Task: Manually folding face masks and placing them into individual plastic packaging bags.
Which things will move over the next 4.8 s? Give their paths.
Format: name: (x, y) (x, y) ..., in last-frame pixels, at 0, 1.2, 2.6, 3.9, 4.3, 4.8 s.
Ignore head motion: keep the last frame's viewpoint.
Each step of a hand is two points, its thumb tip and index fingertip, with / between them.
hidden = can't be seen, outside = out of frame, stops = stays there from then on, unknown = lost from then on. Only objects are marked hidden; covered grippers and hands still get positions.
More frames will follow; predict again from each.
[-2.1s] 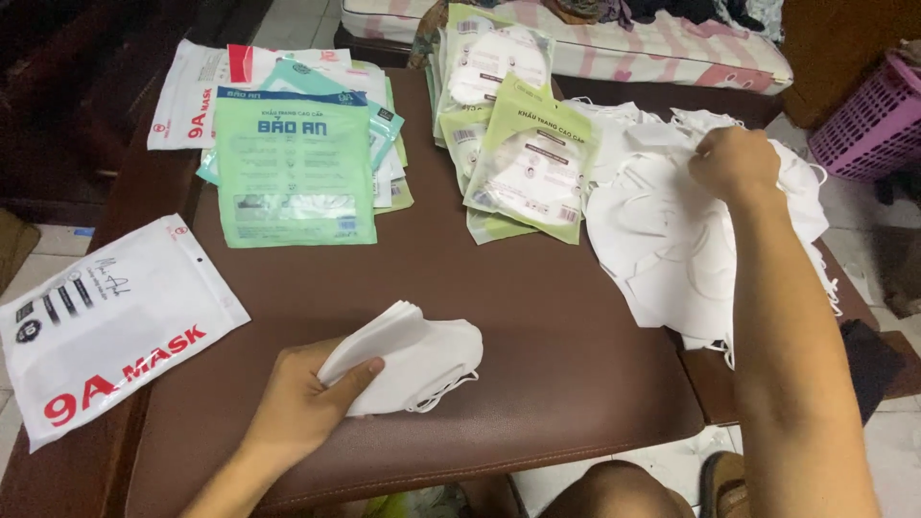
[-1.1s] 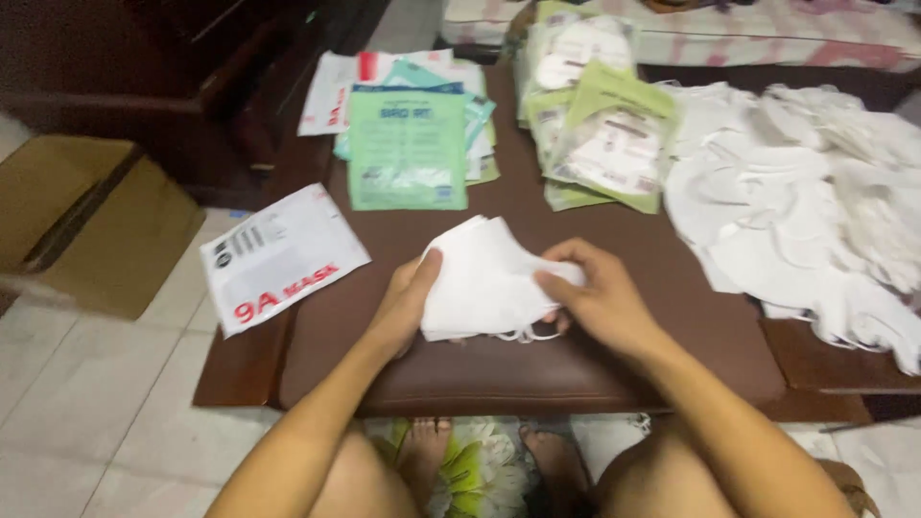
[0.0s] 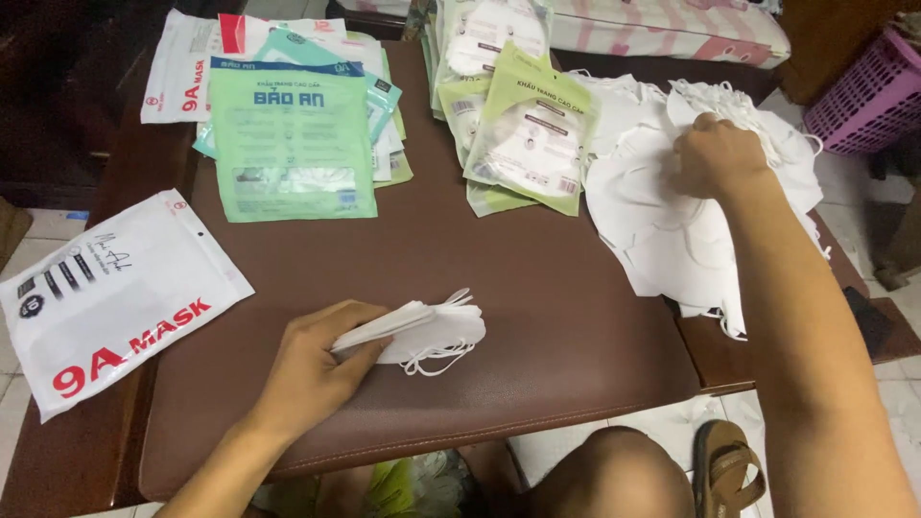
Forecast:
stack of white face masks: (414, 331) (374, 300) (369, 286) (388, 310) (368, 299) (403, 318)
white face mask: (691, 165) (532, 297) (542, 250) (562, 244) (434, 383) (424, 338)
left hand: (386, 336)/(395, 318) (346, 299)/(343, 278) (349, 294)/(348, 277) (355, 309)/(362, 279) (367, 303)/(373, 271) (390, 311)/(381, 273)
right hand: (672, 175)/(683, 155) (550, 304)/(514, 263) (493, 300)/(497, 284) (572, 263)/(595, 246) (437, 359)/(456, 336) (414, 305)/(439, 298)

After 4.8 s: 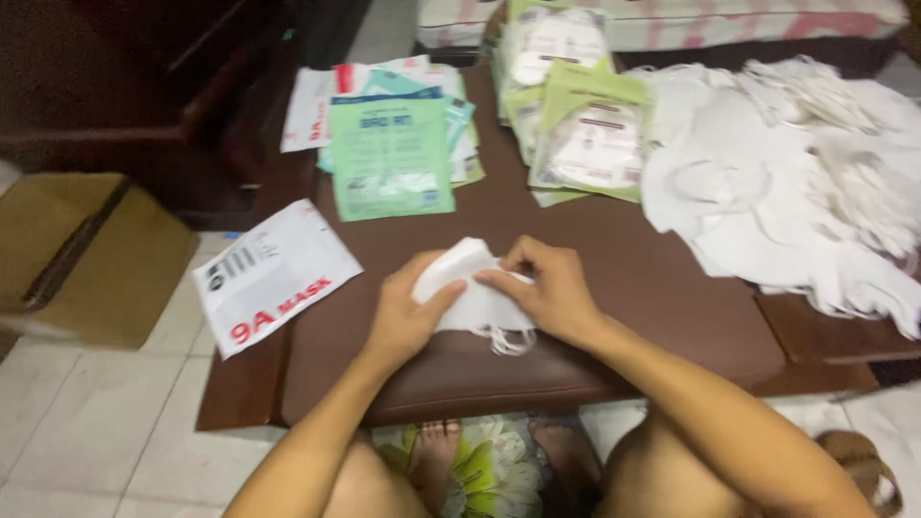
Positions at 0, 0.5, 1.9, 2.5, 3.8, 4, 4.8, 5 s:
stack of white face masks: (472, 288) (470, 281) (483, 281) (452, 253) (476, 279) (476, 277) (439, 266) (439, 274)
white face mask: hidden hidden (789, 19) (485, 295) hidden hidden hidden hidden
white face mask: hidden hidden hidden hidden (783, 104) (780, 106) (479, 312) (461, 297)
left hand: (461, 281)/(454, 251) (469, 285)/(465, 262) (454, 279)/(447, 261) (418, 258)/(417, 243) (461, 291)/(462, 274) (462, 287)/(462, 273) (442, 278)/(431, 258) (440, 273)/(433, 255)
right hand: (481, 276)/(502, 271) (478, 299)/(492, 239) (804, 61)/outside (511, 273)/(519, 264) (760, 116)/(796, 108) (779, 107)/(787, 94) (514, 262)/(512, 259) (478, 276)/(474, 270)

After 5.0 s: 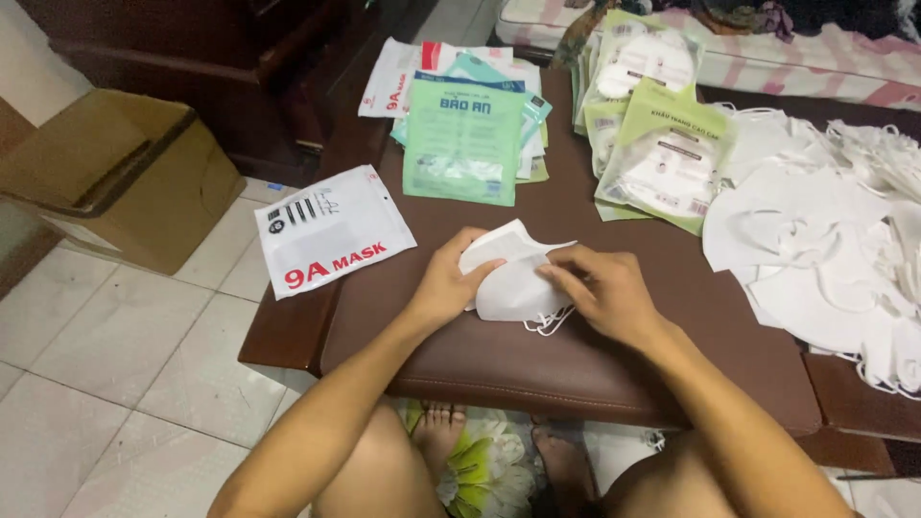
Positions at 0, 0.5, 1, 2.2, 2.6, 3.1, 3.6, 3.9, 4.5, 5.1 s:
stack of white face masks: (504, 259) (521, 268) (516, 278) (528, 276) (531, 277) (563, 299) (634, 242) (607, 253) (613, 242) (624, 235)
left hand: (502, 259)/(497, 240) (519, 272)/(515, 244) (532, 283)/(530, 247) (522, 284)/(525, 259) (521, 286)/(534, 266) (538, 287)/(531, 254) (482, 247)/(495, 213) (553, 301)/(521, 214) (555, 289)/(559, 282) (561, 290)/(560, 284)
right hand: (546, 268)/(543, 262) (544, 266)/(558, 234) (524, 296)/(534, 256) (535, 291)/(559, 218) (531, 297)/(552, 215) (555, 285)/(553, 269) (657, 226)/(672, 212) (619, 241)/(630, 223) (630, 227)/(637, 214) (636, 219)/(642, 208)

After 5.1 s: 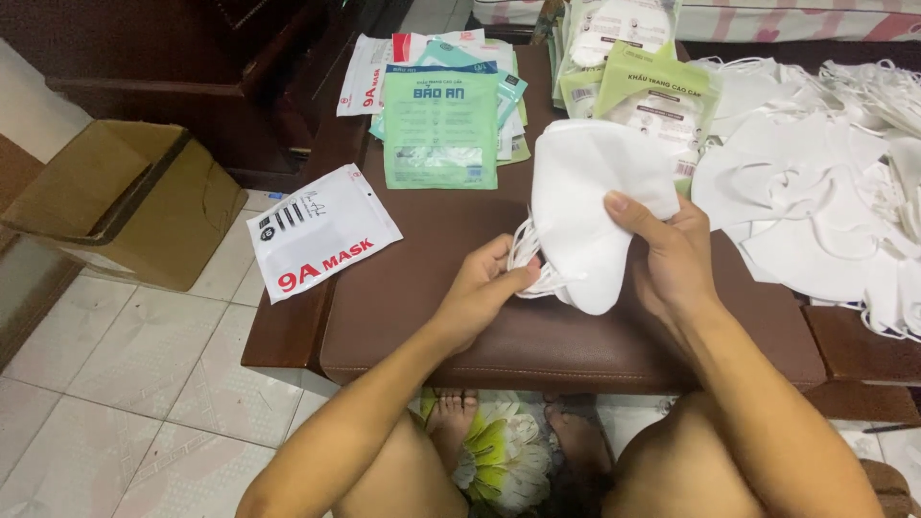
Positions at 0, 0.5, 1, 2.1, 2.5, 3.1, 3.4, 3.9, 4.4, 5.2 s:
stack of white face masks: (593, 209) (572, 229) (579, 214) (555, 262) (532, 253) (521, 264) (530, 277) (558, 217) (537, 241) (549, 233)
left hand: (537, 270)/(536, 264) (536, 292)/(532, 293) (523, 272)/(524, 248) (531, 238)/(533, 201) (505, 238)/(499, 226) (510, 260)/(510, 240) (521, 266)/(519, 247) (544, 174)/(536, 175) (515, 177)/(496, 165) (517, 208)/(489, 168)
right hand: (599, 191)/(607, 179) (579, 211)/(589, 200) (583, 203)/(594, 194) (560, 246)/(575, 217) (546, 240)/(571, 243) (531, 265)/(545, 241) (537, 252)/(558, 254) (606, 172)/(585, 211) (556, 193)/(539, 237) (554, 207)/(557, 209)

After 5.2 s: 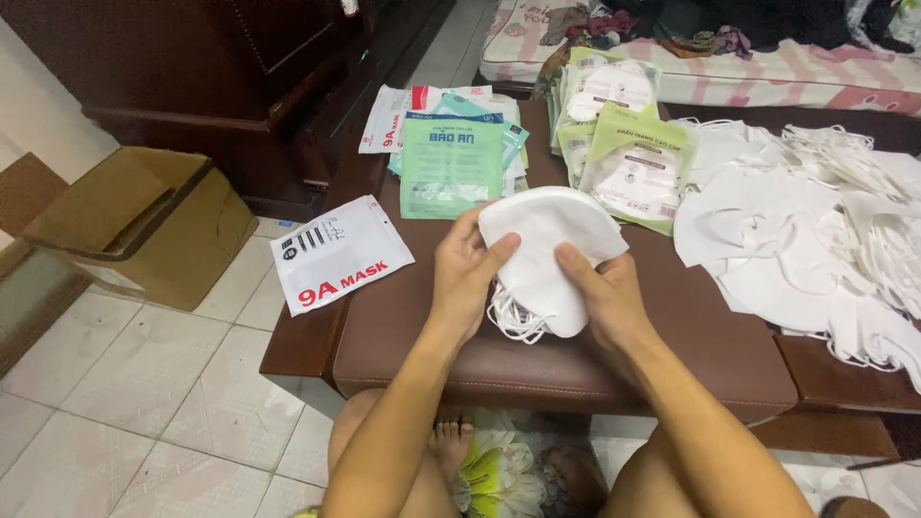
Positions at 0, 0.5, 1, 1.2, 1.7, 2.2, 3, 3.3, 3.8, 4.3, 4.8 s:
stack of white face masks: (547, 256) (542, 268) (520, 289) (520, 283) (507, 324) (503, 317) (499, 324) stops
left hand: (521, 233)/(497, 200) (511, 235)/(507, 221) (478, 206)/(508, 235) (493, 190)/(504, 240) (518, 228)/(516, 278) (508, 230)/(510, 277) (502, 233)/(504, 281) stops
right hand: (552, 233)/(554, 237) (543, 253)/(553, 254) (519, 299)/(531, 299) (500, 328)/(522, 299) (523, 339)/(520, 317) (541, 303)/(542, 276) (521, 325)/(520, 319) (524, 325)/(539, 322) (540, 326)/(516, 333) (511, 341)/(514, 338) (517, 343)/(542, 359)

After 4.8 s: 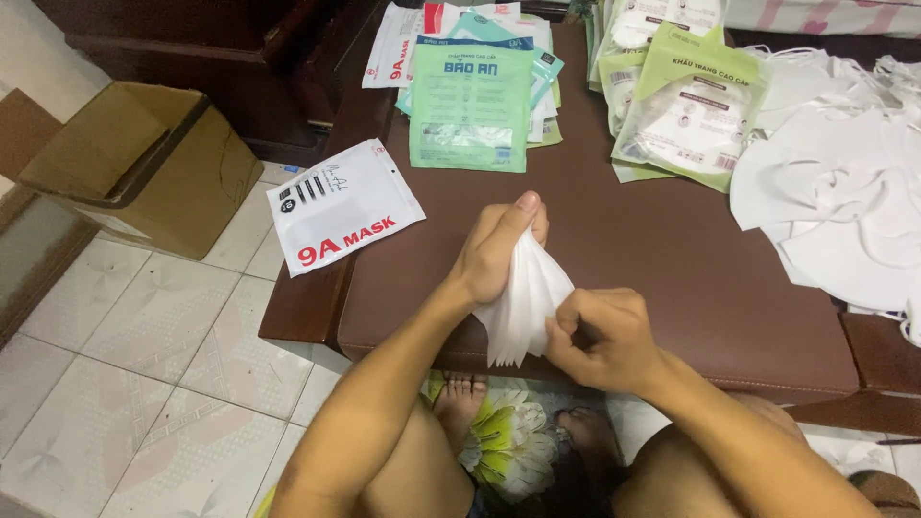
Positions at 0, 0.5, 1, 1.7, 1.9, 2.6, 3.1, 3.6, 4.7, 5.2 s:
right hand: (542, 319)/(570, 338) (565, 317)/(538, 323) (537, 326)/(539, 333) (542, 326)/(564, 341) (550, 327)/(549, 327) (536, 328)/(537, 323) (550, 327)/(532, 320) (529, 340)/(529, 319) (545, 330)/(524, 322) (527, 338)/(523, 329)

